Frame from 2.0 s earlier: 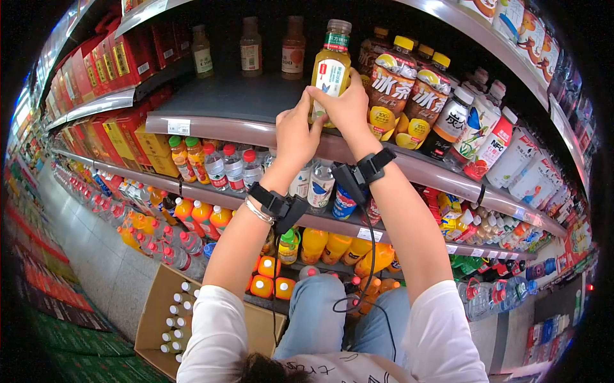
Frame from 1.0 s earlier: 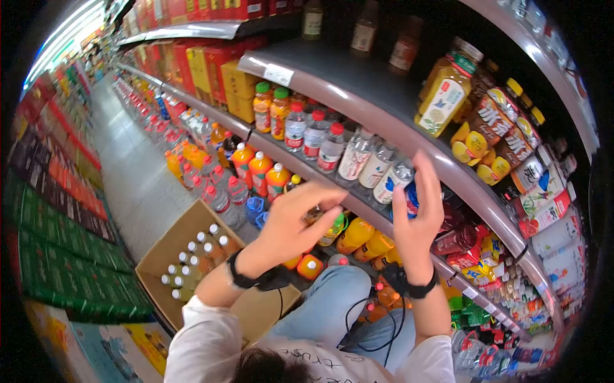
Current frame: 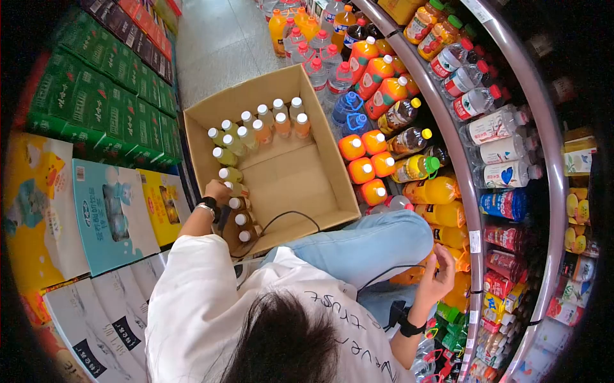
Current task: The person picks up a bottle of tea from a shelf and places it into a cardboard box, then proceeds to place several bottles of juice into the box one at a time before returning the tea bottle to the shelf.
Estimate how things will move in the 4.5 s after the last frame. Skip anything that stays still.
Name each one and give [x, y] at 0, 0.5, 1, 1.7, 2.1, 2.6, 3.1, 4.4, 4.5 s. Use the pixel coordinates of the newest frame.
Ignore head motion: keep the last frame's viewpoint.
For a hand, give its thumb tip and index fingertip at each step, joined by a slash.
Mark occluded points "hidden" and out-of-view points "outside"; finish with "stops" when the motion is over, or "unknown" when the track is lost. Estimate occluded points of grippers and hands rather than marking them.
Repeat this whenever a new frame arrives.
green tea bottle with pagoda label: [239, 204] [243, 199] [260, 186] [516, 244] [576, 195] hidden hidden [587, 148] [586, 150]
left hand: [231, 191]/[225, 188] [240, 201]/[231, 196] [261, 181]/[253, 174] [543, 246]/[576, 198] [541, 228]/[567, 180] [572, 189]/[586, 150] [573, 169]/[586, 143] [569, 157]/[583, 139] [568, 156]/[583, 142]
right hand: [433, 256]/[438, 249] [422, 259]/[427, 252] [418, 253]/[424, 246] [468, 246]/[506, 217] [566, 188]/[574, 190] unknown

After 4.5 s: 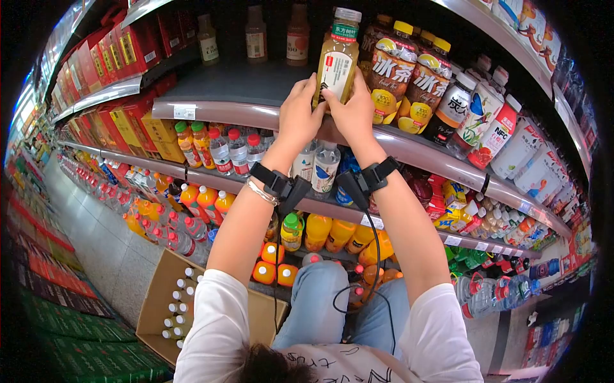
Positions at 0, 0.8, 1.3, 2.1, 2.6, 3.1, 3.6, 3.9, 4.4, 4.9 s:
yellow tea bottle with butterfly label: [236, 367] [236, 367] [236, 367] [236, 367] [237, 361] [193, 307] [285, 267] [324, 209] [334, 84] [335, 68]
left hand: [320, 102]/[315, 72] [209, 271]/[206, 257] [185, 341]/[181, 340] [229, 358]/[227, 361] [239, 365]/[234, 362] [198, 309]/[189, 302] [286, 229]/[287, 164] [316, 232]/[306, 174] [348, 144]/[311, 85] [345, 119]/[308, 69]
right hand: [325, 92]/[351, 66] [315, 258]/[316, 251] [293, 306]/[292, 301] [296, 308]/[293, 301] [307, 310]/[305, 304] [261, 301]/[255, 287] [287, 302]/[277, 256] [308, 249]/[313, 209] [311, 120]/[328, 95] [313, 105]/[351, 87]

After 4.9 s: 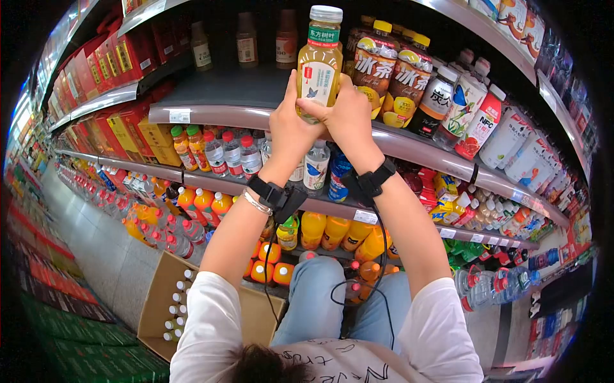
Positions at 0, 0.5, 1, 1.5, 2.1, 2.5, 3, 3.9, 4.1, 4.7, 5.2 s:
amber tea bottle with red-patterned label: [251, 372] [251, 372] [251, 372] [251, 372] [251, 372] [251, 372] [251, 372] [247, 368] [234, 360] [217, 303] [294, 248]
left hand: [330, 116]/[293, 70] [324, 111]/[296, 65] [314, 108]/[298, 75] [310, 103]/[299, 73] [308, 105]/[303, 82] [242, 201]/[238, 180] [202, 339]/[200, 336] [253, 369]/[248, 371] [239, 357]/[230, 357] [214, 289]/[218, 260] [292, 223]/[286, 186]
right hand: [299, 104]/[335, 86] [301, 94]/[335, 78] [304, 87]/[337, 74] [305, 82]/[333, 72] [311, 89]/[338, 73] [321, 173]/[327, 165] [301, 281]/[306, 282] [301, 295]/[306, 294] [297, 296]/[302, 295] [259, 310]/[245, 271] [293, 278]/[293, 242]

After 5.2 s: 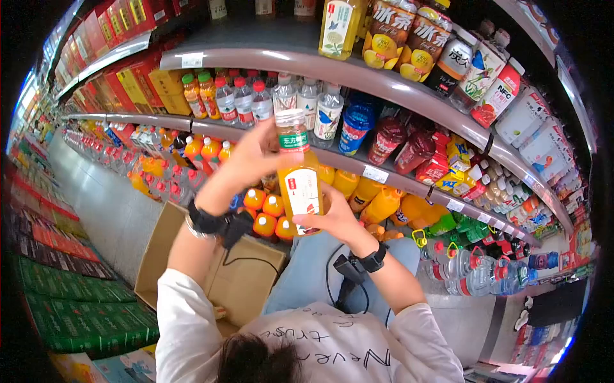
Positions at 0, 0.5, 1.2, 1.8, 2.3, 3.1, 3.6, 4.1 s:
amber tea bottle with red-patterned label: [299, 179] [328, 73] [343, 17] [337, 13] stops
left hand: [299, 156]/[296, 121] [329, 99]/[315, 66] [332, 44]/[318, 16] [332, 39]/[316, 12] [332, 34]/[319, 10] [330, 28]/[316, 9] [325, 28]/[318, 11] [325, 32]/[320, 17]
right hand: [295, 220]/[299, 184] [305, 122]/[332, 80] [312, 51]/[356, 25] [322, 48]/[358, 22] [320, 45]/[358, 21] [326, 37]/[359, 16] [330, 38]/[365, 16] [326, 36]/[355, 19]

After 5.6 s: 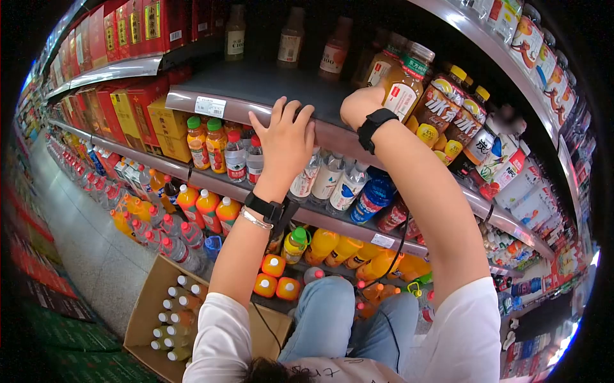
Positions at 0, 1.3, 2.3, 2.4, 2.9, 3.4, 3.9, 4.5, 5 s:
amber tea bottle with red-patterned label: [404, 88] [405, 89] [392, 90] stops
right hand: [360, 119]/[364, 109] [383, 89]/[431, 76] [367, 104]/[388, 100] [367, 103]/[387, 100] [367, 104]/[385, 99] [360, 103]/[394, 101] [328, 133]/[338, 97] [328, 151]/[336, 118] [323, 151]/[332, 126]

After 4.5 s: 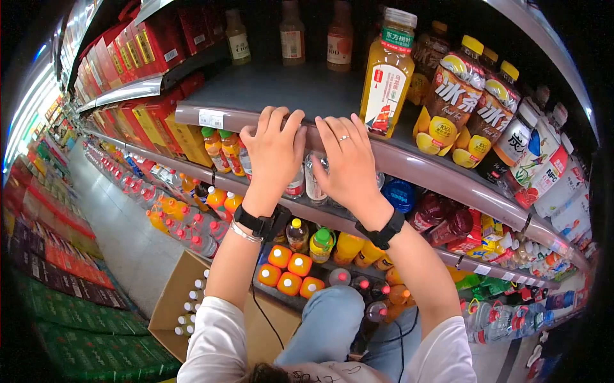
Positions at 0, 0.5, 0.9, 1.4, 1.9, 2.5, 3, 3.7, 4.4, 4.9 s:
yellow tea bottle with butterfly label: [376, 56] [376, 56] [376, 56] [376, 56] [376, 56] [376, 56] [376, 56] [385, 44] [391, 49] [398, 45]
right hand: [320, 158]/[322, 121] [315, 158]/[319, 131] [313, 158]/[318, 136] [309, 165]/[313, 140] [317, 144]/[316, 120] [353, 102]/[364, 87] [349, 110]/[361, 91] [353, 90]/[366, 77] [359, 92]/[370, 76] [345, 71]/[355, 61]

